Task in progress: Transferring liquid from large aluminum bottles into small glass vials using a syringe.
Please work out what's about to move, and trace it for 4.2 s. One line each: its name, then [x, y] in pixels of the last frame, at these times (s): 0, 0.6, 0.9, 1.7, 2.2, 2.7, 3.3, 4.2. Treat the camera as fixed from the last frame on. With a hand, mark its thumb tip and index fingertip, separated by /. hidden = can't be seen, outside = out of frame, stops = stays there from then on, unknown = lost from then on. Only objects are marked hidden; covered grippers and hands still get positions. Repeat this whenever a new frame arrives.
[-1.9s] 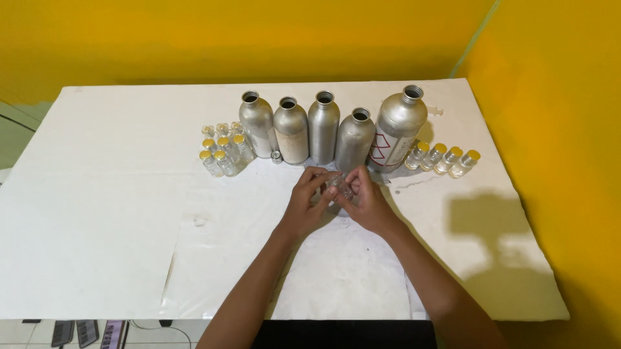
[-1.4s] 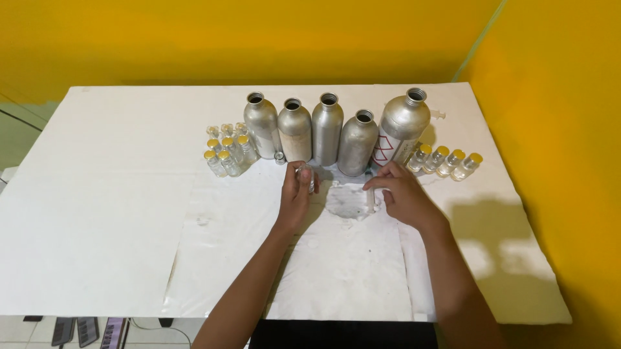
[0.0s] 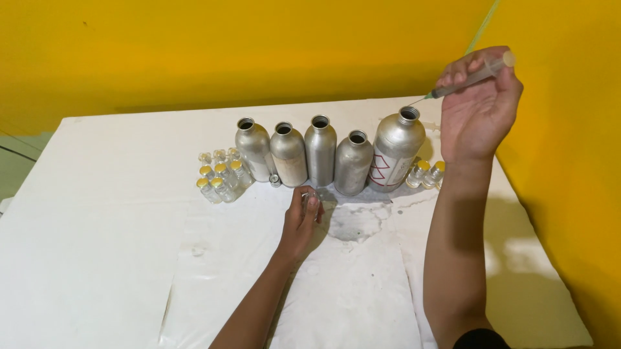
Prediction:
clear plastic syringe with green needle hub: [470, 78] [470, 75] [515, 75] [537, 80] [474, 74] [434, 84] [438, 76] [436, 78]
right hand: [506, 68]/[481, 71] [510, 58]/[487, 43] [564, 66]/[544, 57] [592, 76]/[581, 48] [512, 59]/[491, 50] [450, 64]/[429, 65] [450, 64]/[436, 70] [446, 58]/[429, 69]

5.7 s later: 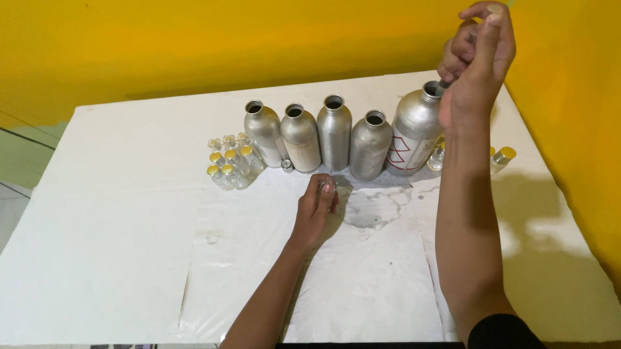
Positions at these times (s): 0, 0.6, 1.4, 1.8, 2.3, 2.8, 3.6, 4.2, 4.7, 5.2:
clear plastic syringe with green needle hub: [470, 45] [471, 48] [462, 45] [458, 53] [462, 45] [536, 56] [427, 177] [421, 177] stops
small clear uncapped glass bottle: [326, 189] [328, 189] [326, 190] [327, 190] [325, 191] [328, 197] [344, 205] stops
left hand: [328, 185]/[336, 186] [330, 185]/[338, 187] [329, 185]/[337, 188] [329, 186]/[337, 188] [327, 186]/[335, 188] [344, 198]/[342, 193] [351, 216]/[349, 206] [354, 215]/[353, 205] [352, 214]/[356, 197] [360, 214]/[351, 195]
right hand: [498, 23]/[467, 23] [497, 22]/[466, 25] [487, 18]/[455, 20] [484, 21]/[466, 34] [491, 25]/[465, 29] [608, 45]/[549, 33] [478, 166]/[439, 185] [465, 163]/[431, 185] stops

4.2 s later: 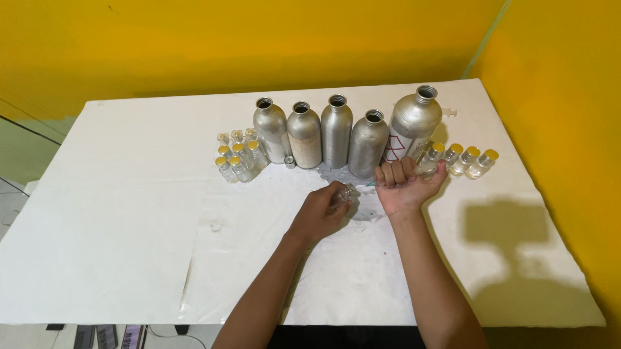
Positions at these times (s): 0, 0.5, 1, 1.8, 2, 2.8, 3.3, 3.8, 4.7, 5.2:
clear plastic syringe with green needle hub: [409, 174] [410, 174] [410, 173] [405, 175] [402, 177] [400, 176] [448, 121] [526, 60] [472, 61] [474, 58]
left hand: [348, 207]/[347, 198] [346, 205]/[350, 190] [354, 205]/[345, 188] [355, 206]/[353, 185] [355, 205]/[354, 192] [355, 206]/[352, 185] [351, 198]/[350, 186] stops
right hand: [449, 161]/[419, 181] [449, 162]/[420, 182] [448, 162]/[420, 182] [440, 160]/[417, 181] [436, 159]/[415, 181] [432, 160]/[414, 180] [491, 114]/[459, 123] [580, 56]/[534, 58] [505, 47]/[476, 39] [438, 70]/[482, 35]

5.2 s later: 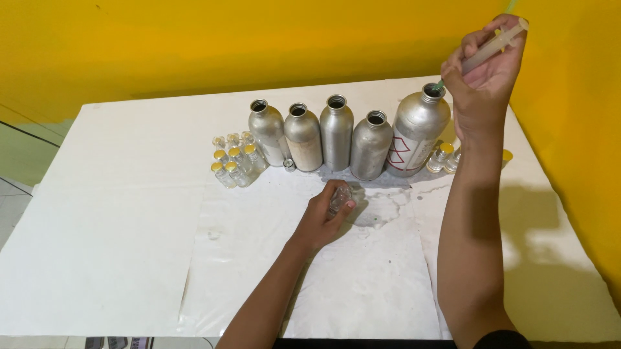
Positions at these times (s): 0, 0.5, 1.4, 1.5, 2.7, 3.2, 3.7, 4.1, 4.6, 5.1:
clear plastic syringe with green needle hub: [485, 52] [473, 54] [446, 65] [443, 65] [443, 58] [448, 55] [445, 60] [445, 57] [526, 64] [424, 153]
right hand: [445, 66]/[494, 26] [501, 40]/[481, 27] [463, 38]/[441, 43] [461, 39]/[439, 45] [456, 32]/[431, 42] [464, 30]/[444, 46] [460, 31]/[443, 50] [457, 33]/[434, 43] [495, 49]/[488, 26] [483, 133]/[431, 165]

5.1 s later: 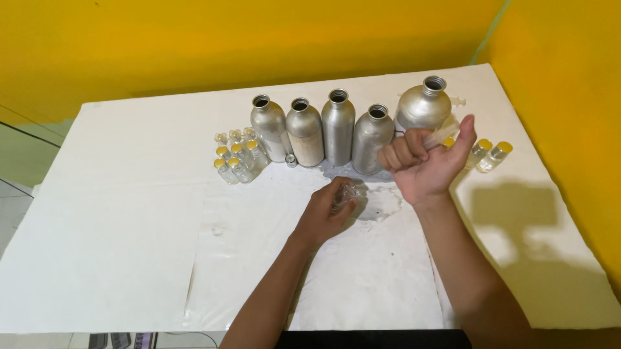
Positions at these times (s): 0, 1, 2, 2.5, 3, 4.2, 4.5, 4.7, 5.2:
clear plastic syringe with green needle hub: [425, 144] [412, 172] [402, 174] [407, 175] [408, 175] [460, 44] [433, 55] [438, 55] [432, 61]
left hand: [356, 202]/[354, 189] [364, 212]/[353, 195] [363, 205]/[357, 193] [366, 211]/[357, 189] [365, 210]/[357, 191] [356, 196]/[351, 181] stops
right hand: [483, 123]/[432, 156] [455, 150]/[426, 178] [433, 144]/[417, 169] [439, 150]/[425, 174] [440, 151]/[426, 174] [485, 8]/outside [433, 26]/[426, 34] [438, 22]/[427, 28] [433, 32]/[415, 38]

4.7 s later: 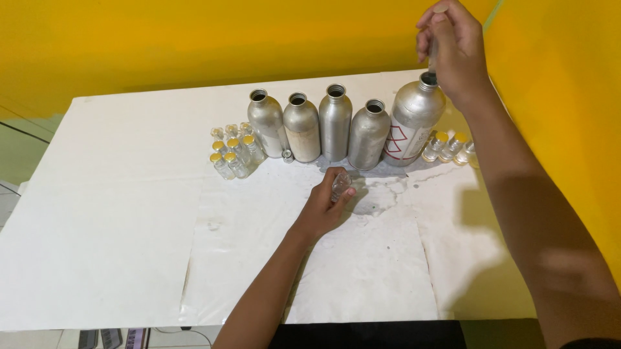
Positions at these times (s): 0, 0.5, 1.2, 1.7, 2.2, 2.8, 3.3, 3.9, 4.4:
clear plastic syringe with green needle hub: [434, 50] [427, 56] [427, 47] [426, 47] [426, 51] [435, 41] [433, 45] [484, 17] [450, 127]
right hand: [434, 17]/[422, 23] [428, 28]/[410, 33] [431, 18]/[409, 28] [429, 15]/[412, 30] [429, 16]/[412, 28] [446, 5]/[426, 22] [437, 13]/[424, 29] outside [521, 108]/[469, 137]

